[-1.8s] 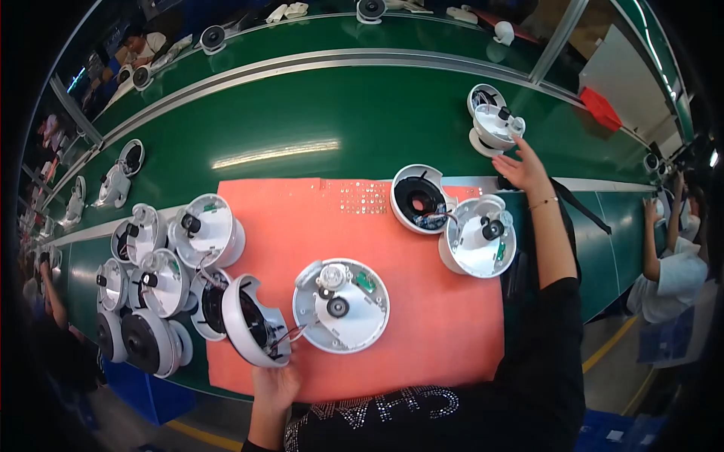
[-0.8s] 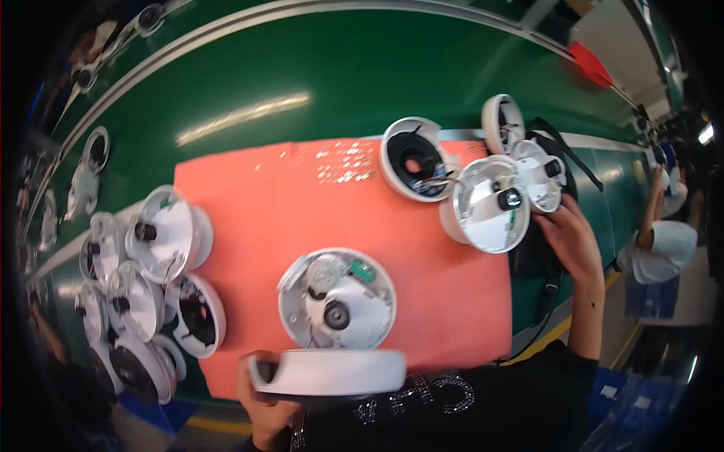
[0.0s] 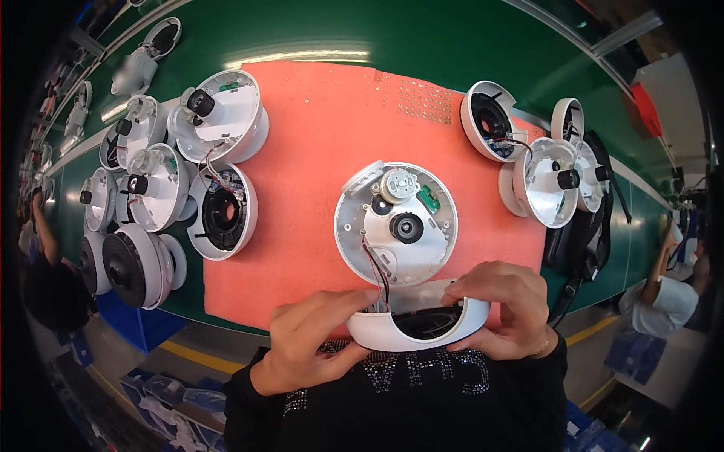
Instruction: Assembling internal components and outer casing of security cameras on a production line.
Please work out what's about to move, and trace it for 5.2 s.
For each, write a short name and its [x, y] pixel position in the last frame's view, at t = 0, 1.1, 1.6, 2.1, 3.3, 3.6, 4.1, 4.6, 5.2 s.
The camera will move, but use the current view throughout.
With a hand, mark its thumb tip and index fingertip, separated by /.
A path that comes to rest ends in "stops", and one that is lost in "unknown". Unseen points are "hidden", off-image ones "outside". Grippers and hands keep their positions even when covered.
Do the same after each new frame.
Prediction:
white camera front cover with black face: [416, 319] [393, 242] [402, 233] [413, 300] [413, 310] [416, 306] [403, 285] [386, 242] [413, 273]
left hand: [373, 336]/[369, 294] [353, 288]/[343, 243] [386, 269]/[365, 241] [373, 329]/[359, 291] [363, 327]/[356, 296] [373, 330]/[361, 292] [366, 318]/[342, 285] [340, 282]/[328, 244] [374, 305]/[344, 264]
right hand: [443, 356]/[457, 288] [467, 232]/[440, 200] [428, 288]/[435, 197] [457, 321]/[457, 251] [449, 342]/[443, 286] [450, 326]/[456, 281] [455, 310]/[441, 240] [443, 278]/[444, 196] [472, 283]/[469, 235]

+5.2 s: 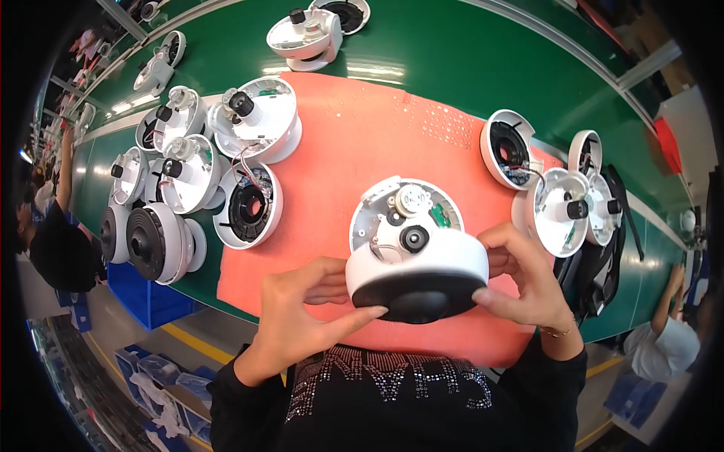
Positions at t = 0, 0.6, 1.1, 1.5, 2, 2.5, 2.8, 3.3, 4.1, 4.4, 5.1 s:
white camera body with lens and bracket: [405, 215] [405, 215] [405, 215] [392, 206] [396, 204] [88, 282] [149, 285] [135, 219] [127, 218] stops
white camera front cover with black face: [417, 279] [412, 239] [402, 239] [413, 254] [407, 257] [66, 327] [121, 294] [116, 224] [114, 216] stops
white camera body with lens and bracket: [305, 37] [305, 37] [305, 37] [305, 37] [305, 37] [305, 37] [305, 37] [305, 37] [428, 43] [369, 193] [395, 243]
white camera front cover with black face: [343, 14] [343, 14] [343, 14] [343, 14] [343, 14] [343, 14] [343, 14] [343, 14] outside [257, 254] [291, 309]
left hand: [377, 305]/[355, 264] [381, 267]/[342, 265] [373, 267]/[336, 260] [393, 285]/[377, 211] [399, 285]/[364, 196] [94, 339]/[94, 310] [133, 302]/[146, 288] [117, 239]/[132, 229] [203, 279]/[257, 247] [267, 252]/[316, 235] [233, 290]/[284, 267]
right hand: [471, 295]/[473, 250] [446, 206]/[461, 206] [428, 274]/[400, 249] [419, 231]/[422, 190] [402, 244]/[427, 157] [510, 219]/[526, 136] [498, 206]/[501, 140] [507, 205]/[520, 147] [468, 77]/[474, 60] [464, 158]/[433, 123] [375, 329]/[382, 255]

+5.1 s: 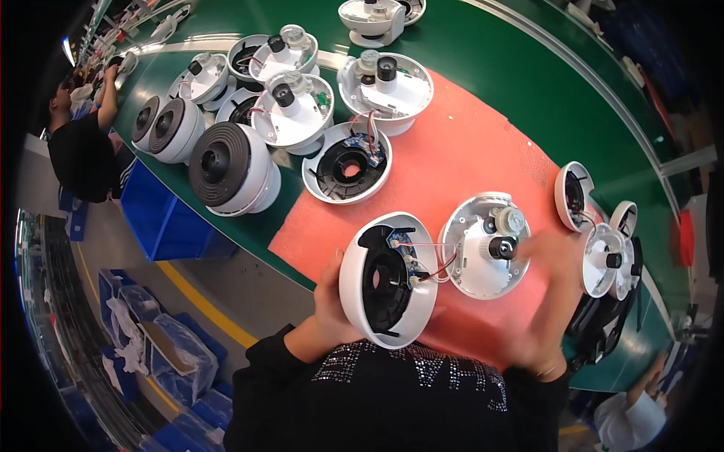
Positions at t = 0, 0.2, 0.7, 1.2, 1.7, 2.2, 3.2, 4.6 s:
white camera front cover with black face: [388, 279] [432, 287] [515, 303] [540, 251] [533, 259] [497, 318] [518, 276] [514, 243]
left hand: [315, 244]/[389, 235] [368, 294]/[432, 253] [447, 327]/[448, 289] [485, 254]/[470, 269] [484, 266]/[465, 261] [428, 324]/[435, 295] [453, 321]/[442, 281] [468, 268]/[416, 258]
right hand: [489, 308]/[516, 244] [410, 356]/[434, 331] [505, 340]/[539, 305] [550, 271]/[541, 235] [510, 310]/[548, 222] [488, 373]/[523, 310] [514, 323]/[534, 256] [498, 286]/[506, 244]

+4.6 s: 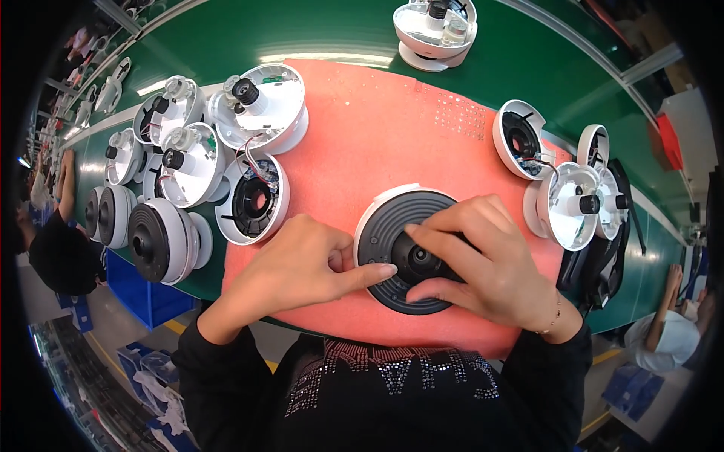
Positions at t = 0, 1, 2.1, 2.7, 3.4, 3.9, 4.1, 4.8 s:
white camera body with lens and bracket: [390, 197] [407, 202] [402, 174] [410, 187] [398, 164] [387, 131] [380, 113] [437, 166]
white camera front cover with black face: [415, 251] [427, 256] [410, 228] [417, 252] [404, 220] [386, 190] [377, 167] [413, 133]
left hand: [389, 277]/[337, 277] [404, 289]/[373, 195] [389, 247]/[350, 163] [410, 266]/[372, 180] [380, 231]/[339, 166] [360, 197]/[330, 146] [341, 158]/[318, 120] [386, 158]/[374, 127]
right hand: [427, 291]/[420, 244] [432, 246]/[436, 189] [421, 257]/[417, 159] [423, 260]/[434, 190] [417, 233]/[410, 155] [415, 165]/[399, 129] [409, 130]/[394, 100] [470, 150]/[453, 122]

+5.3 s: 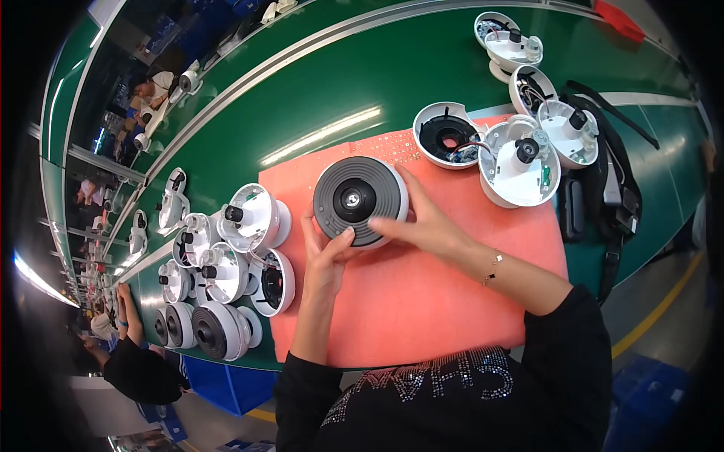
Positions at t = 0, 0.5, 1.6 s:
white camera body with lens and bracket: [396, 194] [388, 184] [340, 170]
white camera front cover with black face: [358, 201] [350, 203] [336, 215]
left hand: [352, 229]/[324, 198] [322, 220]/[325, 196] [271, 183]/[304, 164]
right hand: [376, 219]/[396, 170] [367, 243]/[386, 160] [345, 232]/[363, 156]

